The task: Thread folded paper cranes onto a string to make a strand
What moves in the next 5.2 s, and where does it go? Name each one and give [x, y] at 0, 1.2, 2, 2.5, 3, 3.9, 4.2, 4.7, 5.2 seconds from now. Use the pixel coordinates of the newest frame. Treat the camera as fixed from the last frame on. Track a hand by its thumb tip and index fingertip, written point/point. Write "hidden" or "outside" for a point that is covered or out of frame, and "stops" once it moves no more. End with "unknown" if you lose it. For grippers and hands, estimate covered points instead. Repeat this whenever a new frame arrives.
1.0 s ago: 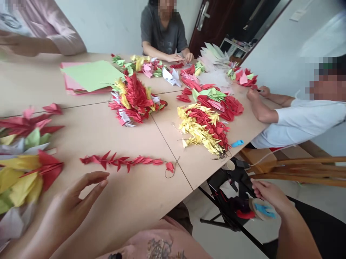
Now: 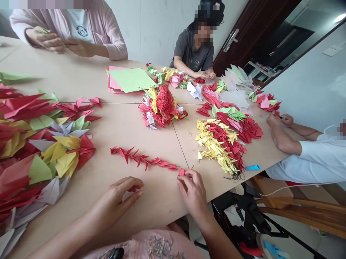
strand of red paper cranes on black string: [147, 161] [145, 162] [137, 141] [137, 159] [138, 158] [139, 174] [138, 176] [139, 173] [138, 172]
left hand: [141, 191]/[141, 191] [145, 193]/[146, 200] [105, 106]/[115, 110] [110, 122]/[118, 123] [108, 122]/[119, 125] [148, 158]/[142, 164] [150, 157]/[148, 162] [148, 156]/[148, 159] [145, 161]/[148, 152]
right hand: [180, 180]/[178, 181] [170, 178]/[168, 186] [158, 202]/[161, 204] [177, 195]/[176, 194] [184, 213]/[184, 213] [149, 148]/[147, 137] [151, 147]/[150, 143] [154, 146]/[152, 142] [155, 149]/[154, 144]

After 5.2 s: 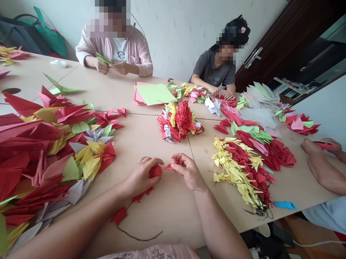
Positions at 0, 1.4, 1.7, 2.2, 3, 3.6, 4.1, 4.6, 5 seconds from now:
strand of red paper cranes on black string: [150, 183] [152, 181] [154, 180] [145, 169] [147, 165] [148, 165] [152, 165] [153, 170] [154, 169]
left hand: [159, 175]/[164, 166] [161, 179]/[165, 154] [162, 172]/[162, 153] [154, 158]/[154, 155] [158, 163]/[158, 162] [159, 164]/[159, 164] [158, 167]/[157, 165] [158, 175]/[161, 158] [160, 174]/[161, 155]
right hand: [171, 164]/[171, 159] [166, 170]/[166, 168] [174, 165]/[174, 161] [177, 167]/[174, 157] [173, 167]/[170, 163] [169, 164]/[166, 159] [167, 166]/[163, 164] [164, 165]/[162, 166] [164, 170]/[157, 162]

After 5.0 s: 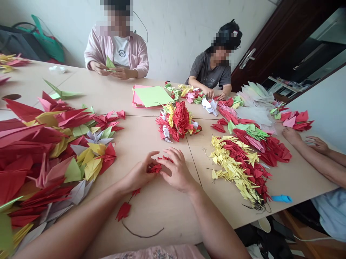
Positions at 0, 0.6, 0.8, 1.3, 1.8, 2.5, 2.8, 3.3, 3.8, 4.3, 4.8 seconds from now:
strand of red paper cranes on black string: [154, 168] [158, 165] [157, 166] [157, 164] [157, 168] [159, 170] [159, 166] [158, 166] [157, 166] [157, 168] [150, 196]
left hand: [160, 173]/[160, 154] [158, 169]/[158, 150] [158, 170]/[158, 150] [160, 164]/[157, 151] [157, 158]/[157, 153] [152, 157]/[150, 151] [137, 165]/[135, 157] [139, 194]/[141, 201] [136, 194]/[141, 197] [130, 179]/[131, 189] [174, 137]/[175, 136]
right hand: [163, 169]/[157, 161] [173, 160]/[167, 160] [165, 169]/[160, 159] [165, 167]/[163, 159] [161, 168]/[160, 161] [161, 171]/[159, 164] [179, 167]/[178, 159] [186, 162]/[183, 159] [185, 161]/[183, 157] [183, 156]/[183, 152] [156, 148]/[154, 141]

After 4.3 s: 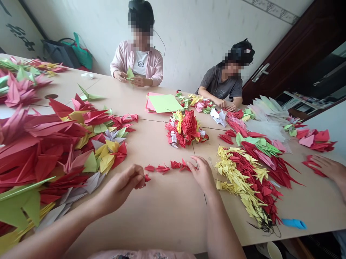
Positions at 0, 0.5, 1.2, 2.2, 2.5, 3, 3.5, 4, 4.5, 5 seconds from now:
strand of red paper cranes on black string: [163, 169] [164, 181] [166, 180] [158, 183] [161, 179] [158, 174] [159, 176] [161, 176] [161, 177] [164, 178]
left hand: [140, 174]/[140, 184] [187, 137]/[188, 136] [182, 166]/[185, 137] [179, 162]/[183, 167] [180, 153]/[187, 164] [170, 144]/[184, 152] [173, 149]/[182, 131] [176, 154]/[180, 132] [177, 156]/[187, 138] [176, 167]/[187, 143]
right hand: [188, 161]/[188, 158] [170, 146]/[168, 141] [181, 146]/[182, 149] [255, 135]/[250, 136] [245, 129]/[241, 131] [253, 136]/[259, 129] [183, 156]/[174, 144] [180, 162]/[174, 168] [188, 154]/[188, 164] [202, 150]/[199, 153]

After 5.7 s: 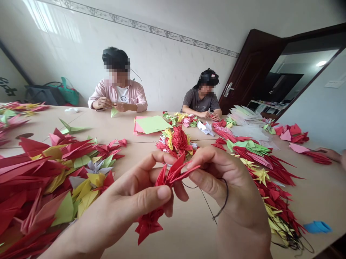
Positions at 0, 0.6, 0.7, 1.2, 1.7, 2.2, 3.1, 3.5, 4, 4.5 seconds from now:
strand of red paper cranes on black string: [157, 201] [162, 196] [162, 196] [165, 194] [163, 200] [162, 202] [163, 208] [150, 216] [146, 213] [143, 205]
left hand: [170, 189]/[177, 173] [170, 194]/[172, 180] [172, 198]/[174, 181] [172, 196]/[174, 182] [171, 192]/[176, 178] [170, 186]/[178, 177] [175, 185]/[182, 179] [173, 179]/[183, 179] [166, 169]/[175, 173] [159, 165]/[168, 167]
right hand: [187, 171]/[189, 172] [199, 159]/[200, 163] [201, 159]/[201, 162] [199, 165]/[202, 166] [185, 175]/[188, 176] [180, 176]/[183, 178] [211, 144]/[213, 144] [229, 135]/[230, 134] [210, 132]/[213, 133] [177, 170]/[160, 153]

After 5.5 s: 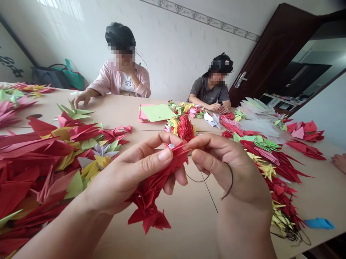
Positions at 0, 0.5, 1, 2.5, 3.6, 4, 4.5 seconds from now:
strand of red paper cranes on black string: [152, 186] [155, 192] [156, 188] [196, 139] [178, 167] [182, 171] [184, 167]
left hand: [175, 151]/[182, 148] [185, 158]/[188, 153] [184, 153]/[189, 144] [186, 158]/[188, 163] [170, 146]/[189, 189] [184, 164]/[189, 174] [184, 162]/[190, 162]
right hand: [191, 152]/[186, 154] [201, 146]/[200, 150] [182, 160]/[182, 158] [246, 121]/[241, 128] [228, 135]/[229, 143] [221, 141]/[218, 150] [217, 144]/[216, 150]

